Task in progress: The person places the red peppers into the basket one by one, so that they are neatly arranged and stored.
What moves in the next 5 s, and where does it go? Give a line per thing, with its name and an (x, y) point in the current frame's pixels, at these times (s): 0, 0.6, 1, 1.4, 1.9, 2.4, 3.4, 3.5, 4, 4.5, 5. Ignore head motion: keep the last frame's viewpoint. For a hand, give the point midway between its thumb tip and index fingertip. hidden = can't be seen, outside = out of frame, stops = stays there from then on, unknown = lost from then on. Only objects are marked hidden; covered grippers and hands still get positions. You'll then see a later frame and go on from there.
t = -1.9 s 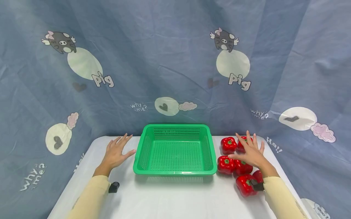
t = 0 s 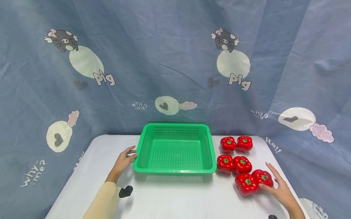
red bell pepper: (263, 180) (263, 180) (263, 179) (261, 179) (261, 178) (263, 173) (260, 160) (260, 159) (253, 152) (239, 145) (227, 139)
right hand: (256, 171) (253, 175) (254, 177) (255, 178) (256, 177) (258, 172) (255, 159) (255, 158) (248, 151) (235, 143) (224, 137)

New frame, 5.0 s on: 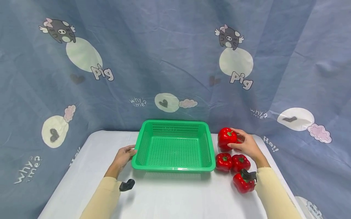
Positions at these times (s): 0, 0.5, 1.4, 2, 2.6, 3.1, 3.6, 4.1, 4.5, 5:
red bell pepper: (227, 138) (215, 134) (196, 132) (188, 132) (179, 133) (167, 134) (160, 136) (155, 136) stops
right hand: (223, 135) (211, 132) (193, 130) (184, 130) (174, 131) (164, 133) (156, 135) (151, 135) stops

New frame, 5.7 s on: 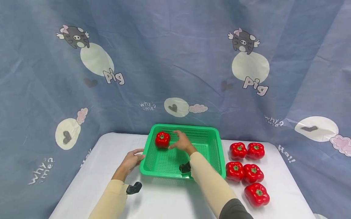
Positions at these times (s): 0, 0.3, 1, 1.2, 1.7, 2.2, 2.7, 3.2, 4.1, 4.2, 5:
right hand: (166, 139) (169, 141) (176, 146) (181, 149) (189, 150) (197, 153) (206, 156) (218, 158) (240, 162) (241, 163) (247, 167)

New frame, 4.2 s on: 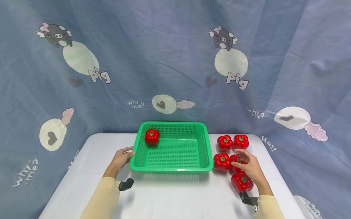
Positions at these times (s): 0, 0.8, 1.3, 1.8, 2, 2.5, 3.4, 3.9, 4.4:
right hand: (227, 154) (232, 158) stops

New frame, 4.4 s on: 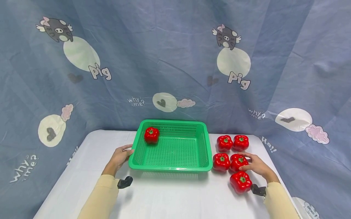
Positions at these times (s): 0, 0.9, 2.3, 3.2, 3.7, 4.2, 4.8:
red bell pepper: (239, 162) (239, 161) (239, 152) (223, 138) (209, 134) (193, 134) (180, 135)
right hand: (233, 160) (234, 160) (234, 149) (218, 136) (205, 132) (189, 132) (176, 133)

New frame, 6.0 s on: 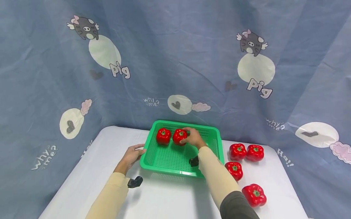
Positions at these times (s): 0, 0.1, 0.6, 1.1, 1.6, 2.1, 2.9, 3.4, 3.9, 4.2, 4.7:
right hand: (176, 135) (176, 135) (175, 136) (175, 136) (179, 134) (188, 136) (207, 144) (218, 151) (226, 158) (227, 162) (227, 166)

